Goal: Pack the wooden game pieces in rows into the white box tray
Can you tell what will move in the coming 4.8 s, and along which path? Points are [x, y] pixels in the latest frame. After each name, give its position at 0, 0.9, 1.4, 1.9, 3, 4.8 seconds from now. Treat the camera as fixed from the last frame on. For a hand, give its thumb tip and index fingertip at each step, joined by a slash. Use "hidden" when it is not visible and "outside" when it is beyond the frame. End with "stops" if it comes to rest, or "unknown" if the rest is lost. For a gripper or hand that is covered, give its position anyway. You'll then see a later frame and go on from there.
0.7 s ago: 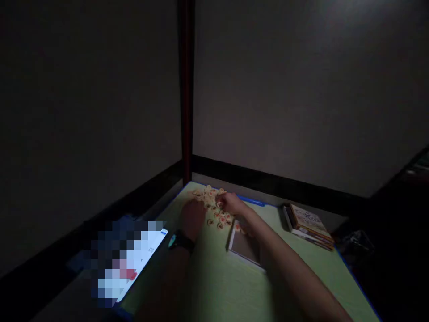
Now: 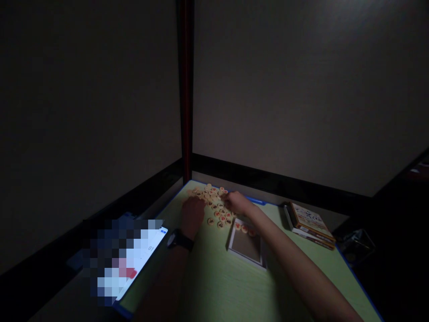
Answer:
left hand: [203, 203]/[203, 207] [198, 200]/[201, 201] [196, 197]/[197, 201] [202, 203]/[201, 207] [243, 239]/[240, 243] unknown

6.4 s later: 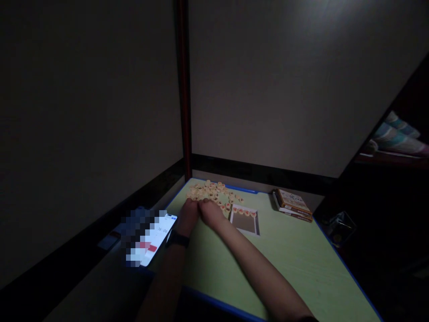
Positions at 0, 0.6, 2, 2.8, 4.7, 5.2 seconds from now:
round wooden game piece: hidden [201, 207] [255, 196] [235, 217] stops
left hand: [196, 207]/[200, 209] [196, 206]/[200, 205] [222, 211]/[223, 213] [233, 224]/[231, 230] [207, 207]/[207, 204] unknown
right hand: [203, 209]/[198, 207] [206, 212]/[201, 213] [252, 198]/[250, 198] [239, 220]/[233, 220] [233, 195]/[228, 195] [225, 189]/[222, 191]

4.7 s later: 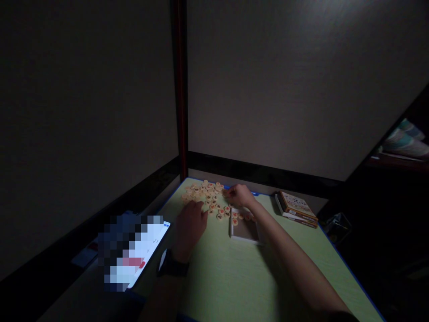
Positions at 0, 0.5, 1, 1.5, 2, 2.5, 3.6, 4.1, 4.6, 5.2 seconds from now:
right hand: [232, 198]/[227, 197] [223, 190]/[220, 192] [214, 186]/[207, 183] [221, 185]/[215, 186] [207, 188]/[205, 187] [208, 190]/[204, 190] [248, 229]/[243, 222] [251, 226]/[248, 224] [253, 226]/[249, 224] [251, 226]/[253, 223]

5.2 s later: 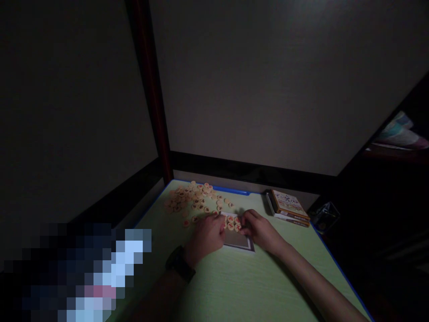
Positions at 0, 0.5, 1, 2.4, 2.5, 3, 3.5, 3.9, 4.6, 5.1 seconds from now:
left hand: [219, 231]/[222, 232] [217, 225]/[215, 230] [172, 194]/[175, 204] [194, 202]/[196, 208] [194, 202]/[195, 207] stops
right hand: [241, 229]/[243, 227] [231, 201]/[226, 200] unknown

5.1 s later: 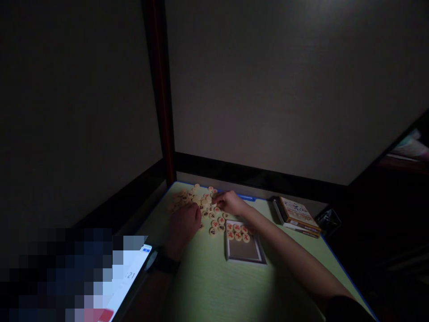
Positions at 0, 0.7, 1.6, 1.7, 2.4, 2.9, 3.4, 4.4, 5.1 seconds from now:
left hand: [198, 209]/[196, 214] [202, 215]/[200, 218] [213, 226]/[215, 225] [212, 227]/[215, 222] [202, 214]/[201, 220] [201, 214]/[202, 220] [233, 247]/[220, 255] [230, 248]/[220, 255] [223, 248]/[219, 255]
right hand: [221, 206]/[214, 209] [225, 211]/[215, 214] [229, 199]/[222, 199] [228, 199]/[222, 199] [218, 224]/[212, 222] [216, 224]/[208, 221] [254, 238]/[247, 233] [259, 237]/[252, 237] [234, 246]/[232, 252]

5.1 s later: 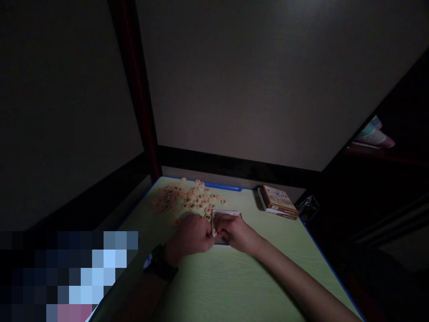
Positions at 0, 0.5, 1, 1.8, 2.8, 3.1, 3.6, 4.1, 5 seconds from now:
round wooden game piece: hidden hidden hidden hidden hidden hidden [188, 183] [198, 183] [230, 226]
left hand: [208, 236]/[205, 243] [171, 195]/[171, 204] [183, 202]/[181, 208] [176, 199]/[177, 201] [167, 195]/[169, 193] [169, 196]/[171, 193] [171, 197]/[173, 195] [175, 197]/[177, 196] [207, 223]/[207, 225]

